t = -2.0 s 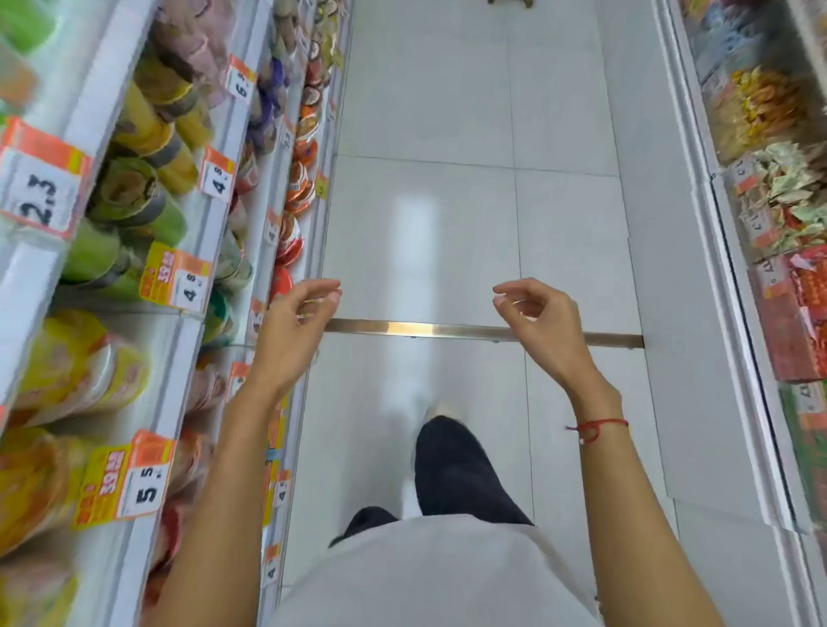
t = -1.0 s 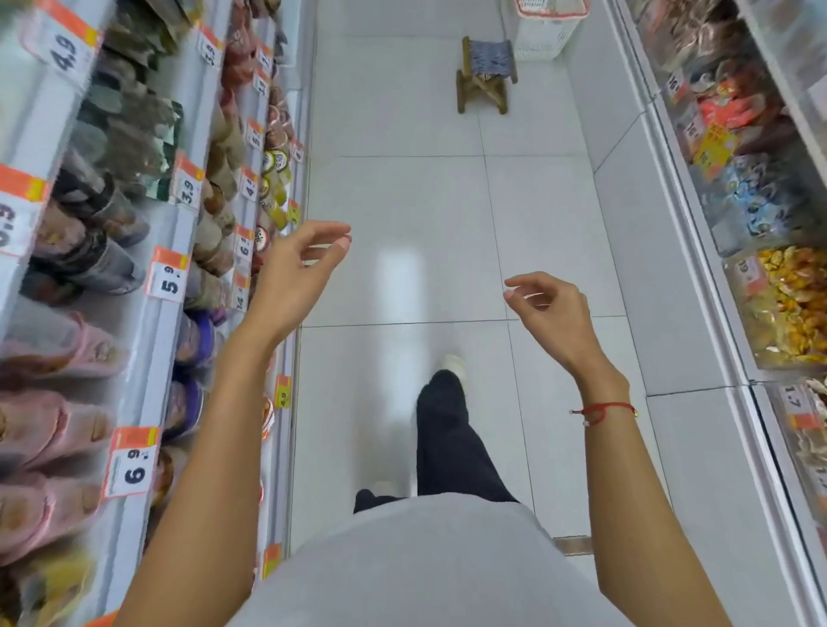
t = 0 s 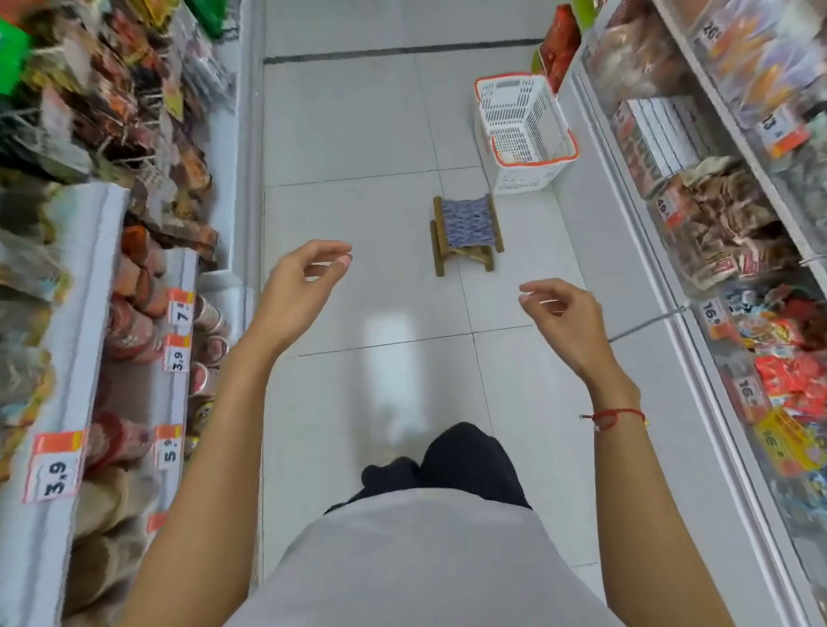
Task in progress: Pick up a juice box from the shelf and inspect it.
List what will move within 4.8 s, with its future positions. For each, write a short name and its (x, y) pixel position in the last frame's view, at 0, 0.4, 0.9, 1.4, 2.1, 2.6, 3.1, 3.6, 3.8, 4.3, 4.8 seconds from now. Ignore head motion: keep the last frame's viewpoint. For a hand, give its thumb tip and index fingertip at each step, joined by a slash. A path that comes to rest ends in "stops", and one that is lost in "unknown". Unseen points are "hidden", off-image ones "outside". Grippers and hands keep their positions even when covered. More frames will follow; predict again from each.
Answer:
green and white apple juice box: hidden hidden hidden (632, 112) (632, 112) (632, 112) (632, 112) (635, 108) (641, 93) (627, 97) (614, 110)
left hand: (348, 258)/(355, 250) (441, 77)/(446, 73) outside outside (634, 60)/(642, 59) (630, 98)/(645, 85) (628, 98)/(643, 85) (629, 98)/(643, 87) (631, 87)/(643, 76) (634, 89)/(637, 96) (623, 103)/(622, 107)
right hand: (524, 297)/(519, 291) (570, 122)/(567, 120) outside (670, 13)/(669, 6) (650, 103)/(646, 105) (630, 115)/(639, 111) (631, 113)/(643, 111) (637, 107)/(648, 106) (651, 87)/(659, 86) (646, 85)/(644, 84) (626, 103)/(631, 98)

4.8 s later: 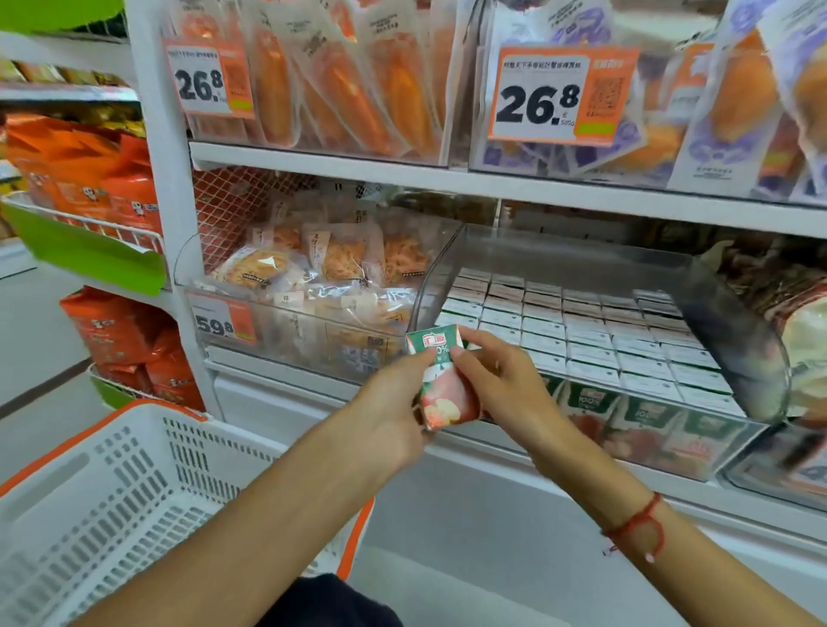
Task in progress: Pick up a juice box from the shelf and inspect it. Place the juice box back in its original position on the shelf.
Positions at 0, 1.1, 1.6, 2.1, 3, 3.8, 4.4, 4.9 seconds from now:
green and white apple juice box: (443, 376) (416, 376) (447, 356) (457, 377) (455, 360) (443, 374) (452, 343) (427, 291)
left hand: (446, 347)/(462, 357) (401, 360)/(412, 361) (451, 326)/(462, 333) (449, 372)/(447, 360) (440, 352)/(431, 299) (418, 336)/(413, 355) (412, 306)/(431, 311) (435, 295)/(427, 246)
right hand: (451, 343)/(440, 325) (431, 397)/(426, 355) (455, 371)/(456, 343) (437, 415)/(467, 363) (480, 358)/(474, 297) (469, 343)/(449, 367) (480, 374)/(476, 317) (486, 362)/(496, 325)

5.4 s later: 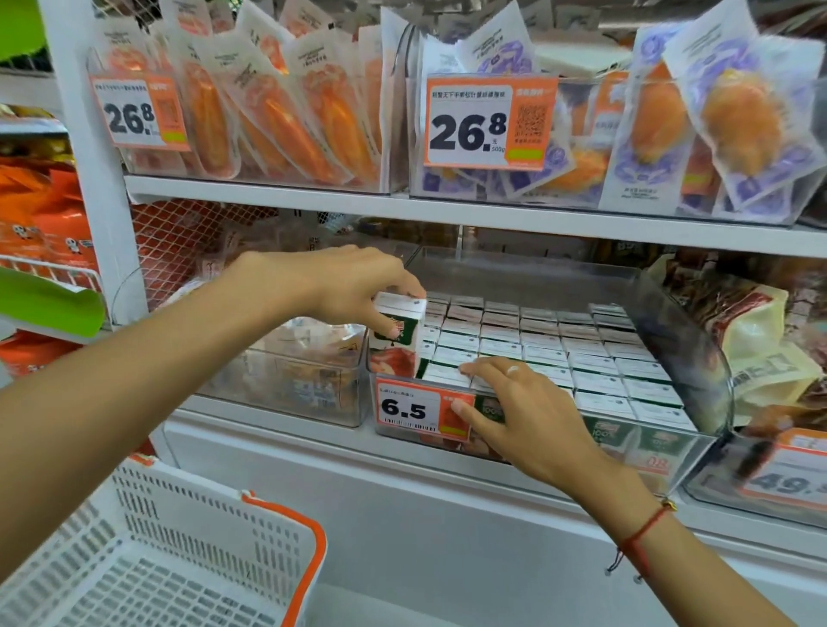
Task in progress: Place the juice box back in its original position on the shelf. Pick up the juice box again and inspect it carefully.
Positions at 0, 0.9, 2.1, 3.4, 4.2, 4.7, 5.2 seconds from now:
green and white apple juice box: (395, 336) (405, 357) (398, 370) (398, 370) hidden hidden hidden
green and white apple juice box: (407, 350) (407, 350) (407, 350) (413, 441) (411, 414) (431, 407) (421, 410)
left hand: (405, 328)/(432, 298) (416, 355)/(427, 322) (387, 355)/(373, 307) (402, 428)/(412, 412) (404, 399)/(390, 396) (409, 392)/(423, 387) (412, 404)/(411, 394)
right hand: (450, 399)/(457, 360) (452, 398)/(460, 360) (401, 359)/(412, 344) (426, 390)/(411, 397) (403, 453)/(416, 392) (432, 410)/(415, 399) (402, 450)/(434, 397)

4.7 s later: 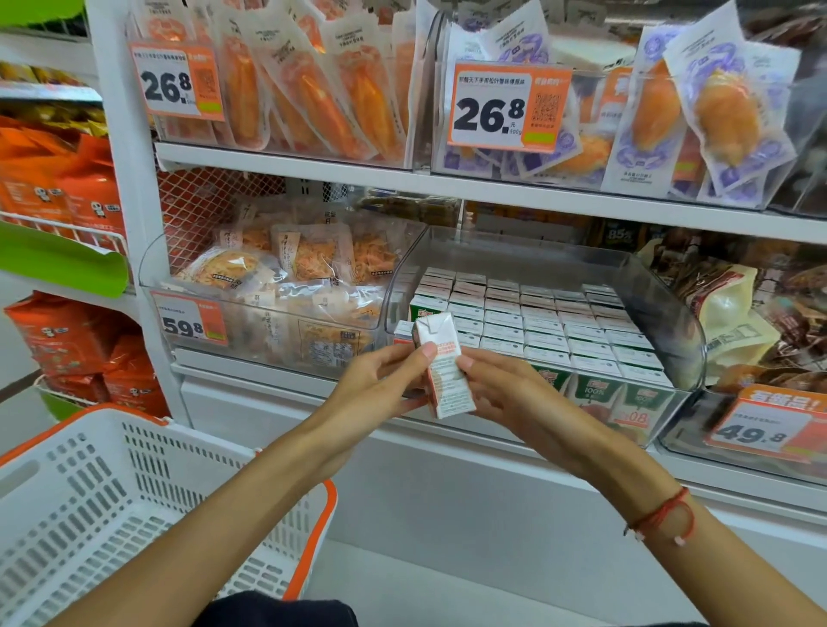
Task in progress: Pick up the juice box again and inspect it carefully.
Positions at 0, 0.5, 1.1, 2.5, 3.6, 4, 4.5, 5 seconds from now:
green and white apple juice box: (445, 365) (435, 367) (438, 355) (427, 342) (433, 351) (447, 335) (437, 330) (437, 265)
left hand: (432, 344)/(442, 342) (433, 357)/(431, 349) (421, 338)/(433, 345) (428, 334)/(411, 280) (437, 350)/(413, 334) (443, 349)/(417, 305) (446, 335)/(442, 295) (402, 322)/(392, 277)
right hand: (450, 362)/(433, 355) (423, 396)/(450, 353) (428, 388)/(454, 349) (445, 383)/(444, 303) (462, 360)/(451, 342) (450, 374)/(461, 318) (444, 346)/(453, 290) (445, 270)/(458, 215)

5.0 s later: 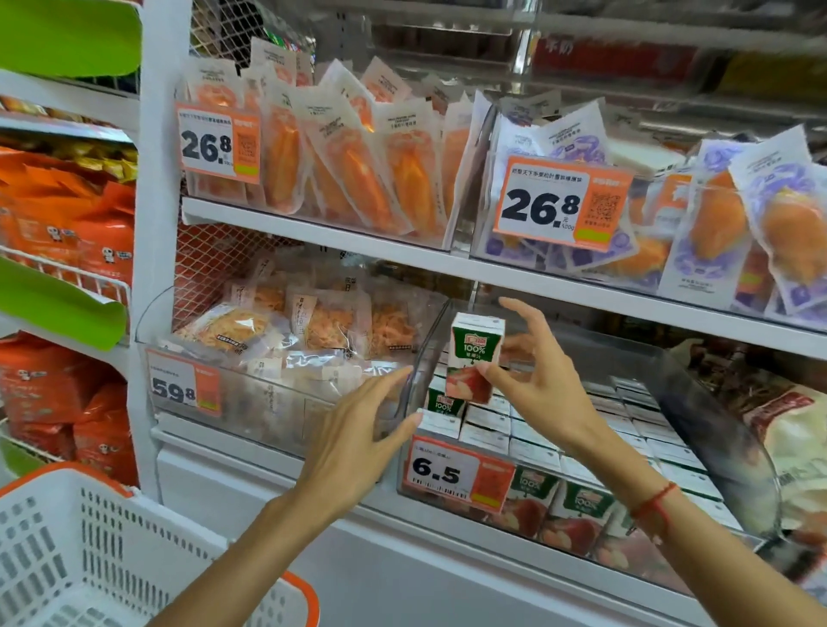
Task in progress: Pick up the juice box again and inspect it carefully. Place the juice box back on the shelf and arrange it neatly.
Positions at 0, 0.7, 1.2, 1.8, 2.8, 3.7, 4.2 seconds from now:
green and white apple juice box: (473, 358) (440, 406) stops
green and white apple juice box: (445, 399) (445, 399) (445, 399) (451, 377) (486, 524) (481, 489) (477, 511)
left hand: (424, 415)/(416, 362) (418, 435)/(404, 381) (417, 433)/(404, 377) (417, 430)/(404, 376) (471, 497)/(472, 471) (445, 457)/(453, 448) (473, 481)/(465, 457)
right hand: (478, 360)/(496, 302) (448, 400)/(445, 393) (451, 388)/(451, 384) (443, 371)/(453, 360) (507, 467)/(481, 466) (470, 524)/(485, 468) (491, 491)/(469, 478)

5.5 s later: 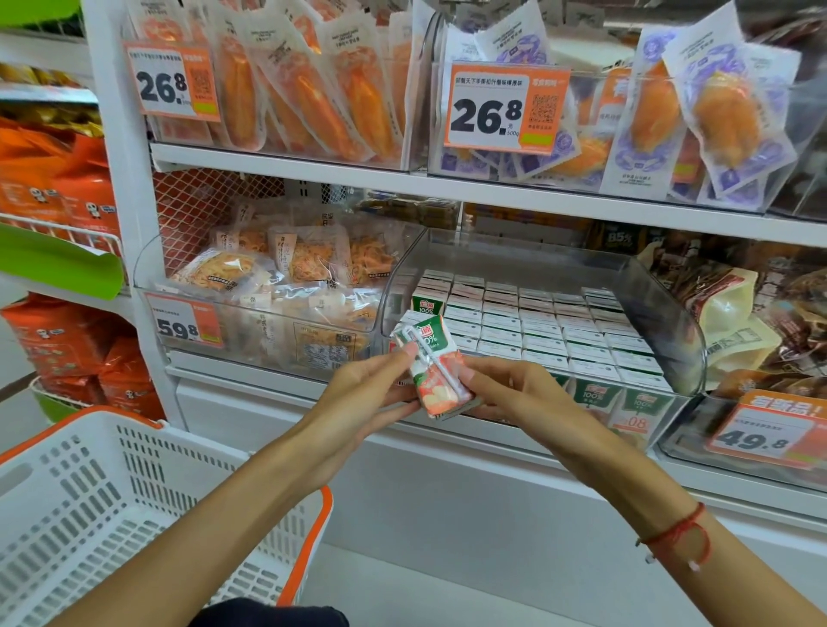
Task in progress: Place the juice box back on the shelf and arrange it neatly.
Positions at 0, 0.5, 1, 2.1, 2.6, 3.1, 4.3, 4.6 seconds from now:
green and white apple juice box: (435, 367) (461, 366) (464, 371) (465, 378) (463, 383) (461, 345) (495, 294) (451, 264)
left hand: (419, 350)/(433, 350) (457, 405)/(444, 345) (452, 382)/(449, 321) (460, 371)/(458, 387) (455, 360)/(444, 383) (462, 362)/(439, 330) (400, 306)/(386, 277) (368, 334)/(370, 311)
right hand: (454, 371)/(439, 369) (471, 390)/(473, 344) (483, 376)/(489, 309) (483, 344)/(469, 378) (481, 339)/(476, 388) (470, 370)/(483, 331) (496, 313)/(512, 265) (451, 268)/(461, 232)

